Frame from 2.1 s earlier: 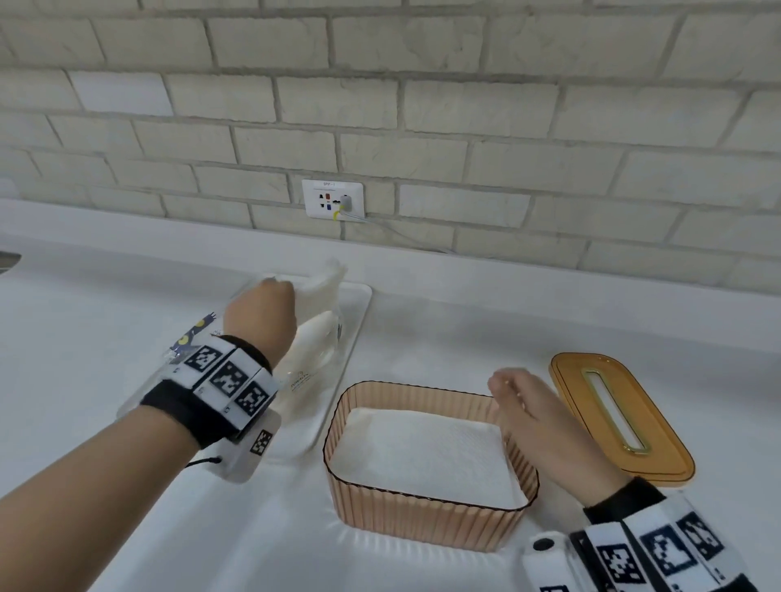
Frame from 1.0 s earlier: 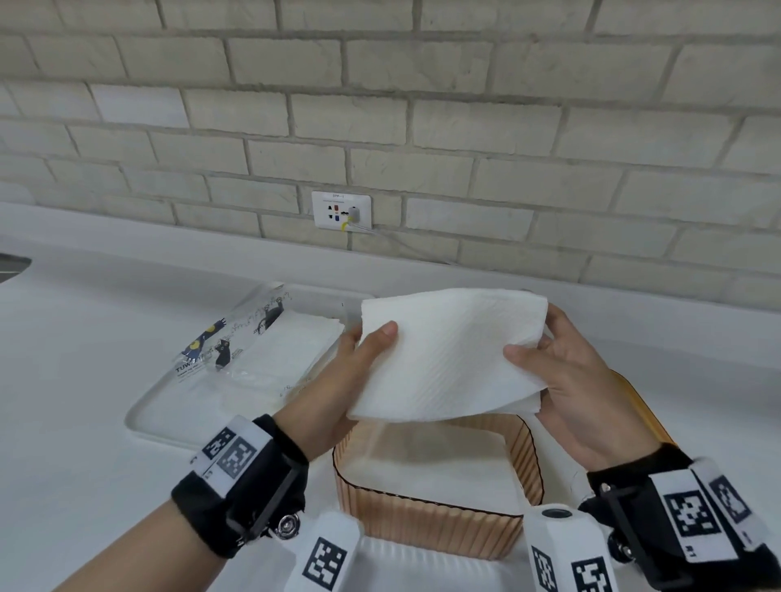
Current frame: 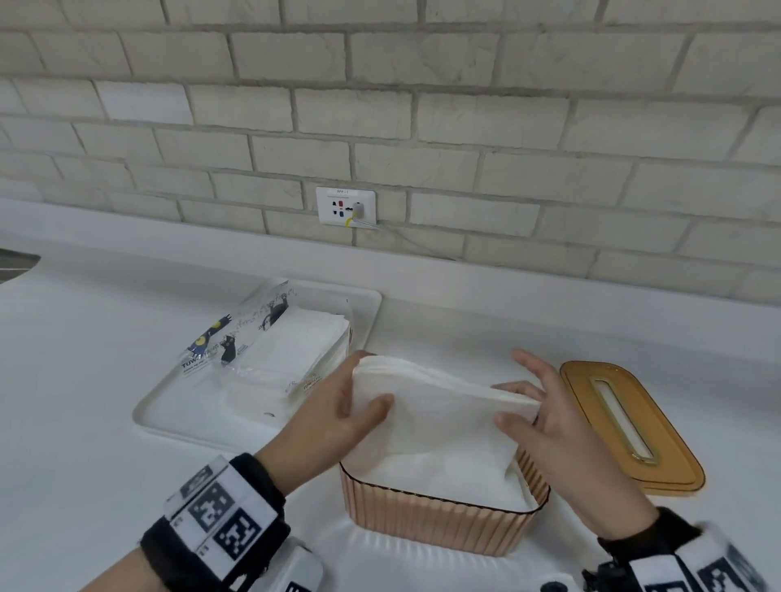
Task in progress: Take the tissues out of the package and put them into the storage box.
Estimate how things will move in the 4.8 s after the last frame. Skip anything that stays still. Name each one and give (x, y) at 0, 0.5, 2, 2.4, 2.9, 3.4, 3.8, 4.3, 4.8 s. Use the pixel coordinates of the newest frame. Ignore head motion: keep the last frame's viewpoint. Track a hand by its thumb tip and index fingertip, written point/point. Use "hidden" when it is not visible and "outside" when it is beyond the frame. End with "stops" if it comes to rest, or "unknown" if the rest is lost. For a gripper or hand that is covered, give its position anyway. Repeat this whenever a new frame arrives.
stack of white tissues: (442, 415) (442, 427) (433, 456) stops
stack of white tissues: (293, 345) (293, 345) (293, 345) (293, 345) (293, 345) (319, 324) (358, 265) (458, 347) (448, 339)
left hand: (393, 390)/(394, 373) (395, 413)/(394, 388) (385, 478)/(417, 429) (391, 355)/(401, 349) (314, 356)/(297, 344) (292, 347)/(293, 344) (309, 278)/(311, 273) (422, 391)/(430, 345) (379, 323)/(408, 318)
right hand: (490, 408)/(499, 344) (494, 417)/(507, 342) (464, 495)/(436, 432) (475, 411)/(467, 383) (500, 392)/(492, 421) (501, 392)/(494, 421) (500, 359)/(487, 347) (497, 346)/(511, 298) (508, 334)/(504, 272)

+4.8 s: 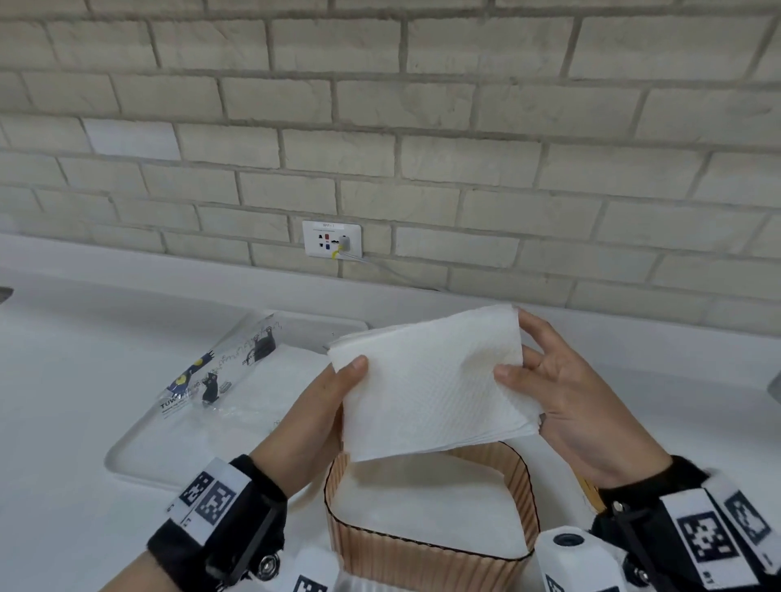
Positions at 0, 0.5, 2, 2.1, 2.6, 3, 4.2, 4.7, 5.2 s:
stack of white tissues: (433, 383) (445, 466) (423, 491) (428, 492) (428, 492) (428, 492) (428, 492) (428, 492) hidden
stack of white tissues: (276, 381) (276, 381) (276, 381) (276, 381) (276, 381) (305, 365) (452, 390) (429, 427) (433, 462)
left hand: (365, 362)/(394, 354) (401, 444)/(386, 410) (385, 506)/(409, 460) (400, 445)/(407, 423) (302, 400)/(283, 380) (282, 380)/(279, 382) (399, 404)/(393, 345) (386, 410)/(381, 381) (380, 409)/(375, 392)
right hand: (493, 371)/(487, 310) (489, 456)/(499, 393) (459, 521)/(430, 467) (464, 462)/(446, 436) (490, 417)/(472, 427) (490, 418)/(472, 430) (493, 379)/(492, 323) (487, 419)/(480, 364) (483, 439)/(504, 365)

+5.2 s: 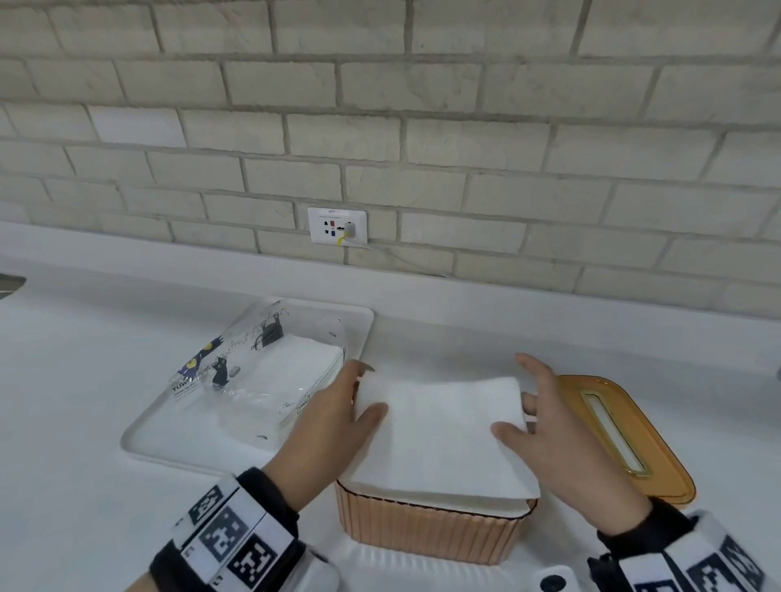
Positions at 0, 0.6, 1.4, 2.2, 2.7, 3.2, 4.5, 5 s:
stack of white tissues: (439, 437) (431, 462) (434, 463) (434, 463) (434, 463) hidden hidden hidden
stack of white tissues: (287, 371) (287, 371) (287, 371) (313, 312) (447, 390) (435, 428) (433, 457) (433, 457)
left hand: (387, 391)/(381, 374) (390, 489)/(411, 432) (314, 390)/(289, 374) (275, 329)/(280, 331) (410, 420)/(419, 379) (380, 412)/(362, 337) (345, 334)/(357, 333) (307, 385)/(298, 376)
right hand: (488, 420)/(510, 348) (460, 495)/(440, 429) (488, 398)/(473, 419) (484, 376)/(474, 375) (490, 367)/(483, 336) (482, 414)/(472, 368) (478, 406)/(467, 390) (471, 394)/(464, 417)

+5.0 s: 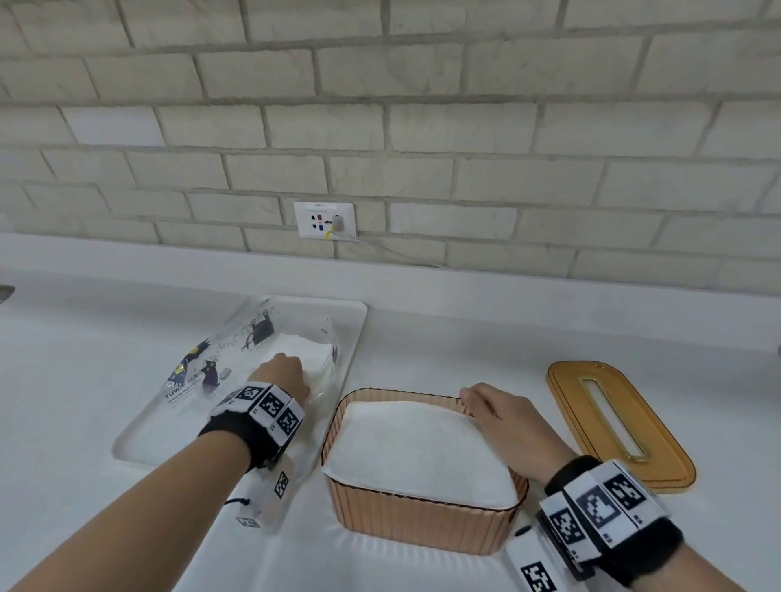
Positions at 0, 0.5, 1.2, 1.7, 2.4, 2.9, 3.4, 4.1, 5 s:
stack of white tissues: (300, 358) (300, 354) (301, 344) (457, 369) (438, 346) (432, 424) (433, 421) (433, 399) (442, 440)
ribbed amber storage box: (423, 474) (423, 474) (423, 474) (423, 474) (423, 474) (423, 474) (423, 474) (423, 474) (445, 468)
left hand: (301, 383)/(291, 375) (290, 366)/(285, 379) (278, 346)/(279, 348) (393, 397)/(404, 398) (385, 315)/(380, 290) (387, 381)/(385, 368) (379, 409)/(370, 371) (361, 371)/(358, 316) (393, 470)/(421, 417)
right hand: (464, 386)/(458, 410) (465, 386)/(466, 415) (462, 385)/(458, 403) (465, 337)/(453, 330) (493, 320)/(482, 290) (477, 412)/(482, 398) (480, 409)/(476, 384) (480, 396)/(480, 363) (476, 452)/(456, 392)

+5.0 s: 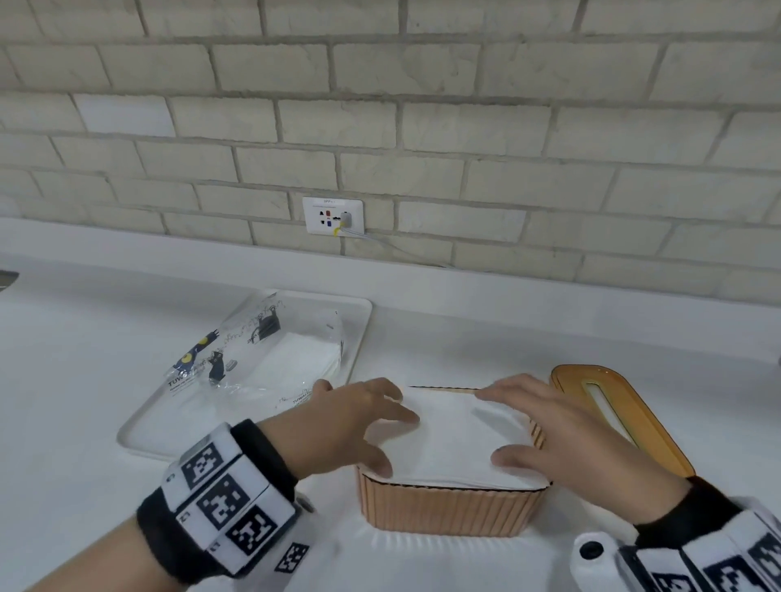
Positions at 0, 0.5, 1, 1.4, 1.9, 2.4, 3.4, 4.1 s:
stack of white tissues: (290, 365) (290, 365) (290, 365) (290, 365) (290, 365) (313, 346) (477, 366) (458, 418)
left hand: (399, 466)/(427, 414) (381, 473)/(432, 426) (343, 315)/(351, 315) (313, 379)/(290, 367) (304, 372)/(293, 368) (308, 374)/(297, 369) (421, 407)/(433, 396) (397, 365)/(371, 321)
right hand: (483, 450)/(464, 390) (495, 474)/(454, 413) (476, 405)/(473, 398) (466, 388)/(449, 361) (467, 388)/(449, 369) (466, 389)/(448, 370) (490, 319)/(498, 285) (515, 382)/(524, 318)

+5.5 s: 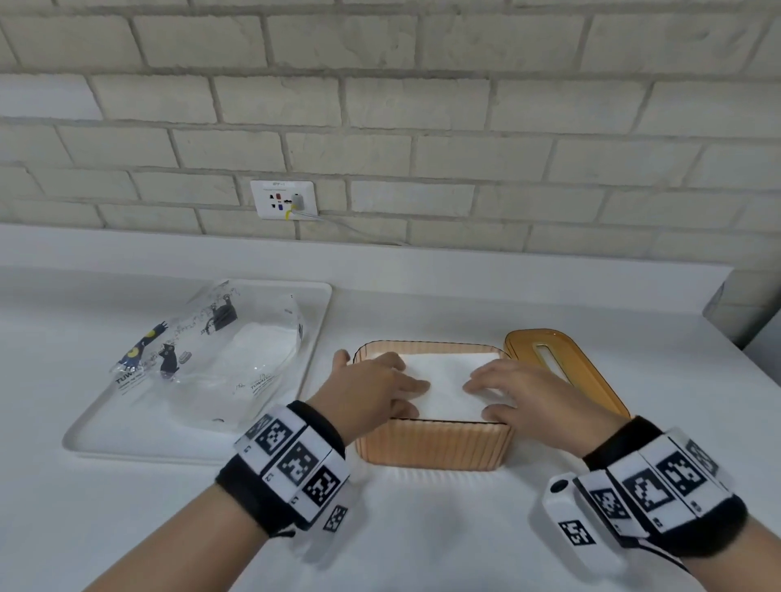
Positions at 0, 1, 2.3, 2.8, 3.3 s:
left hand: (420, 402)/(431, 382) (436, 417)/(440, 402) (426, 375)/(423, 386) (418, 362)/(415, 367) (412, 362)/(399, 365)
right hand: (475, 407)/(454, 380) (465, 413)/(456, 404) (470, 396)/(471, 398) (477, 364)/(469, 360) (466, 358)/(483, 365)

